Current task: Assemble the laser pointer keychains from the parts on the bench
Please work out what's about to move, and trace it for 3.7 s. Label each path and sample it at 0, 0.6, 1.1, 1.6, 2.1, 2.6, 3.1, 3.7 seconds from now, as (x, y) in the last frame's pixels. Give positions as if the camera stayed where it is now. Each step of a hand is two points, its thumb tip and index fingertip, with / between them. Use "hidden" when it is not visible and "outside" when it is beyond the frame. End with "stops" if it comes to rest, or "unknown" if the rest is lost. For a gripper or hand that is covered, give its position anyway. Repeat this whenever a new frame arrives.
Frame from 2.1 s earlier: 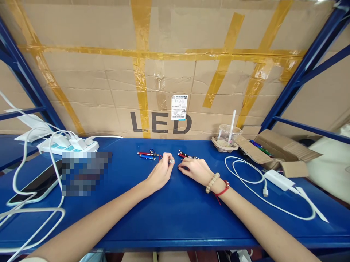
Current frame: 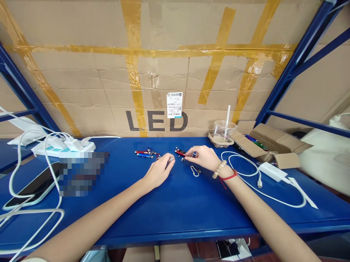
silver button battery: (185, 157) (176, 161) hidden hidden hidden hidden hidden hidden
right hand: (185, 157)/(186, 158) (178, 161)/(178, 160) (186, 151)/(185, 150) (184, 159)/(181, 158) (182, 163)/(179, 162) (183, 158)/(178, 157) (177, 158)/(176, 156) (178, 159)/(178, 158)

